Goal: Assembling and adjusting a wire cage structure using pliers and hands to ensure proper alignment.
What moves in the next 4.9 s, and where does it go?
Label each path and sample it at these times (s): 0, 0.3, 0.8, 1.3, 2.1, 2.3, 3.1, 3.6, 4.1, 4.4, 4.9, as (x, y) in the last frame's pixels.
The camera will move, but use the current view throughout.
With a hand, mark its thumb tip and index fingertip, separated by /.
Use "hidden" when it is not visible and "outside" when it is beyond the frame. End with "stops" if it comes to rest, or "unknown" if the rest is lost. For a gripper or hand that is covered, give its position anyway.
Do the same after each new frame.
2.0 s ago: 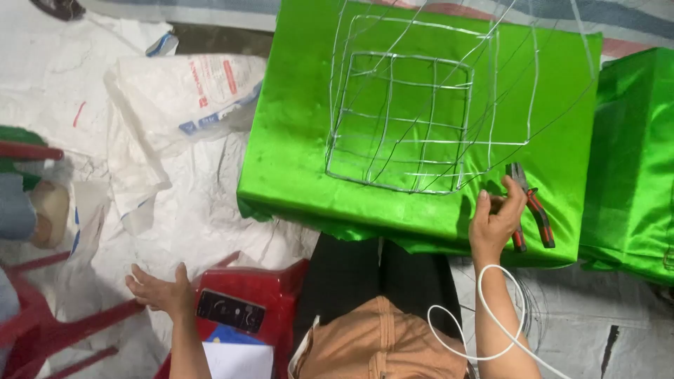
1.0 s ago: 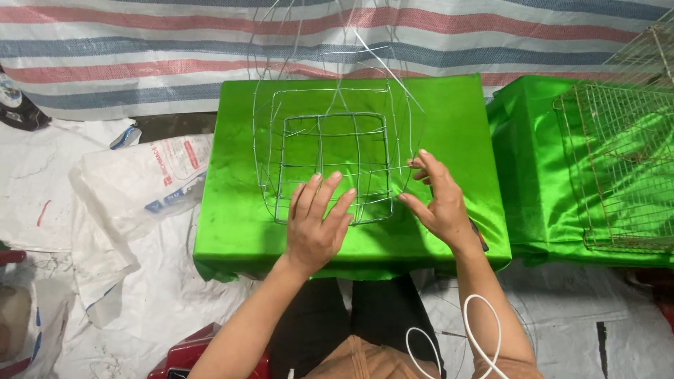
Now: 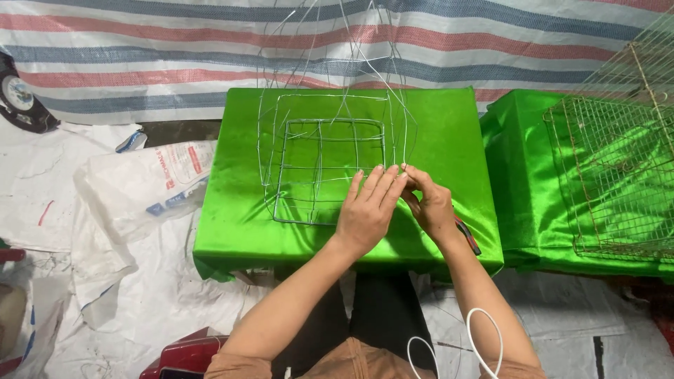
left hand: (390, 196)/(403, 175) (385, 195)/(401, 176) (333, 159)/(302, 125) (350, 86)/(347, 55) (335, 88)/(305, 34) (295, 147)/(293, 130) (303, 204)/(301, 205) (323, 214)/(315, 201) (361, 184)/(353, 177) (362, 169)/(360, 157) (397, 171)/(388, 148)
right hand: (399, 190)/(401, 166) (401, 180)/(401, 169) (403, 180)/(399, 175) (401, 182)/(399, 179) (398, 180)/(396, 179) (400, 179)/(398, 179) (398, 182)/(398, 177) (396, 179)/(396, 173) (392, 181)/(392, 175) (391, 181)/(391, 176) (390, 180)/(389, 181)

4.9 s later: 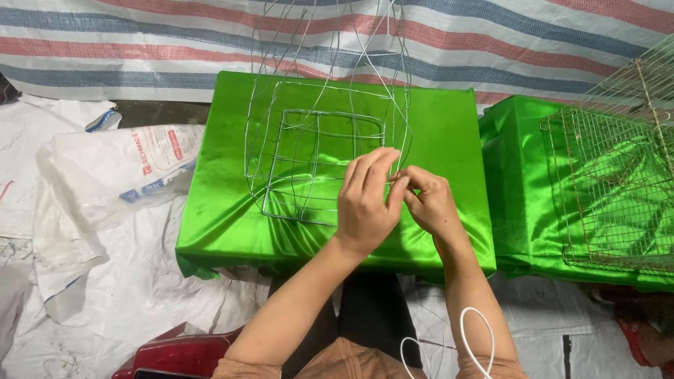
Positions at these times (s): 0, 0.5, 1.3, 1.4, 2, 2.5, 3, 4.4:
silver wire cage frame: (327, 139) (325, 134) (335, 126) (333, 126) (331, 126) (329, 125) (323, 123) (330, 137)
long thin wire strand: hidden hidden hidden hidden hidden hidden (450, 215) (426, 252)
left hand: (406, 176)/(399, 151) (408, 152)/(331, 114) (379, 173)/(386, 156) (374, 180)/(375, 173) (373, 189)/(375, 174) (370, 188)/(367, 179) (351, 176)/(345, 153) (426, 259)/(431, 264)
right hand: (392, 183)/(391, 183) (400, 192)/(401, 196) (392, 190)/(397, 191) (389, 191)/(395, 193) (388, 197)/(393, 199) (391, 195)/(390, 197) (450, 228)/(444, 208) (445, 245)/(433, 239)

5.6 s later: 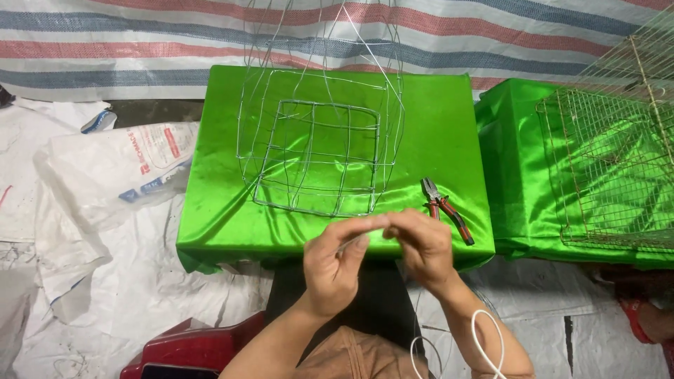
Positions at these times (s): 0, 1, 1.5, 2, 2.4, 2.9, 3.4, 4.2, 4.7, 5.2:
silver wire cage frame: (319, 128) (313, 132) (311, 128) (310, 130) (308, 131) (306, 131) (306, 129) (303, 133) stops
long thin wire strand: (369, 230) (356, 172) (326, 161) (330, 166) (363, 162) (329, 227) (317, 222) (389, 206) (381, 186) (422, 218)
left hand: (368, 237)/(376, 221) (313, 192)/(318, 175) (316, 175)/(318, 157) (313, 174)/(314, 164) (301, 173)/(307, 164) (284, 170)/(301, 165) (271, 172)/(287, 161) (272, 202)/(276, 201) (265, 204)/(271, 204) (265, 207)/(266, 194)
right hand: (394, 226)/(382, 219) (389, 165)/(361, 165) (374, 154)/(337, 155) (372, 162)/(336, 160) (392, 158)/(371, 152) (313, 201)/(304, 192) (304, 200)/(303, 198) (393, 173)/(387, 164) (362, 171)/(357, 165) (442, 194)/(425, 189)

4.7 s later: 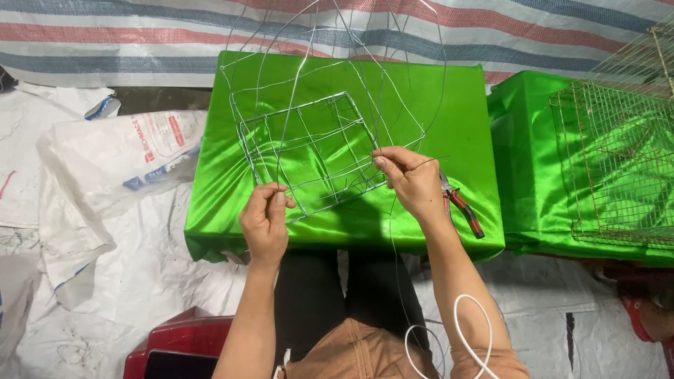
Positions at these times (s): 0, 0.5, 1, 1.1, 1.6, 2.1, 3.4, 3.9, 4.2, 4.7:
long thin wire strand: (405, 174) (440, 209) (412, 264) (401, 267) (479, 326) (447, 262) (402, 282) (393, 266) stops
left hand: (279, 192)/(285, 192) (279, 195)/(280, 182) (392, 324)/(375, 331) (384, 331)/(379, 337) (459, 312)/(458, 321) outside (370, 274)/(374, 271) (285, 232)/(260, 214) (278, 208)/(281, 204) (277, 209)/(280, 208)
right hand: (378, 161)/(372, 155) (458, 186)/(440, 181) (446, 214)/(424, 212) (428, 251)/(404, 237) (502, 331)/(481, 313) outside/(552, 374) (425, 304)/(430, 282) (376, 241)/(369, 229) (339, 213)/(335, 196) (314, 216)/(308, 205)

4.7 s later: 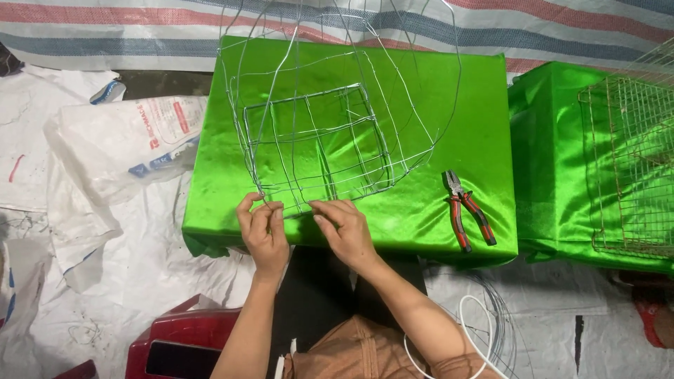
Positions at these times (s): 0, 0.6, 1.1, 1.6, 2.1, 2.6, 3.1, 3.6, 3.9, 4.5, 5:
silver wire cage frame: (324, 121) (325, 120) (323, 119) (324, 119) (324, 120) (323, 118) (322, 120) (322, 119) (324, 113) (329, 112) (327, 107)
left hand: (276, 208)/(280, 208) (273, 207)/(281, 212) (279, 203)/(284, 205) (278, 201)/(282, 206) (258, 189)/(258, 180) (261, 188)/(265, 185) (252, 185)/(259, 185) (257, 184)/(262, 191) (260, 185)/(264, 193) (271, 187)/(273, 193) (274, 186)/(279, 191)
right hand: (315, 216)/(309, 205) (400, 170)/(404, 162) (401, 169)/(409, 156) (316, 197)/(315, 198) (317, 198)/(314, 200) (316, 204)/(313, 202) (288, 184)/(296, 186) (288, 177)/(295, 183) (273, 193)/(272, 163) (241, 147)/(237, 151) (252, 127)/(249, 105)

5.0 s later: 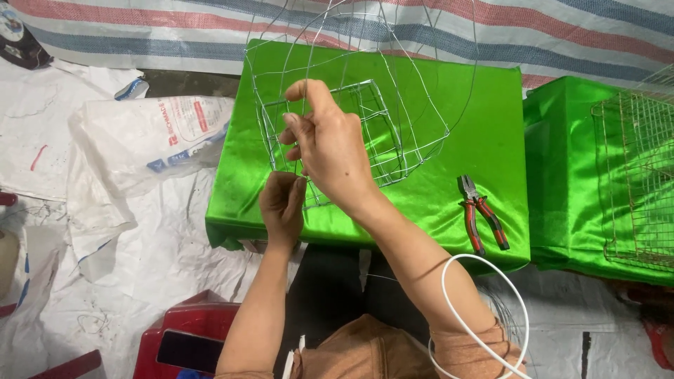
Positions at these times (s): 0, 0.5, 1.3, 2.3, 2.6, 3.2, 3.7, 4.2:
silver wire cage frame: (350, 107) (343, 117) (352, 132) (356, 135) (355, 135) (359, 131) (356, 128) (356, 124)
left hand: (297, 179)/(301, 184) (286, 175)/(287, 184) (263, 177)/(270, 171) (267, 170)/(275, 169) (268, 171)/(276, 169) (271, 166)/(277, 167) (252, 105)/(254, 92) (289, 82)/(282, 29)
right hand: (289, 117)/(288, 97) (448, 128)/(448, 103) (440, 191)/(419, 195) (446, 182)/(425, 177) (451, 138)/(463, 109) (420, 121)/(426, 88) (421, 126)/(424, 89) (420, 130)/(424, 91)

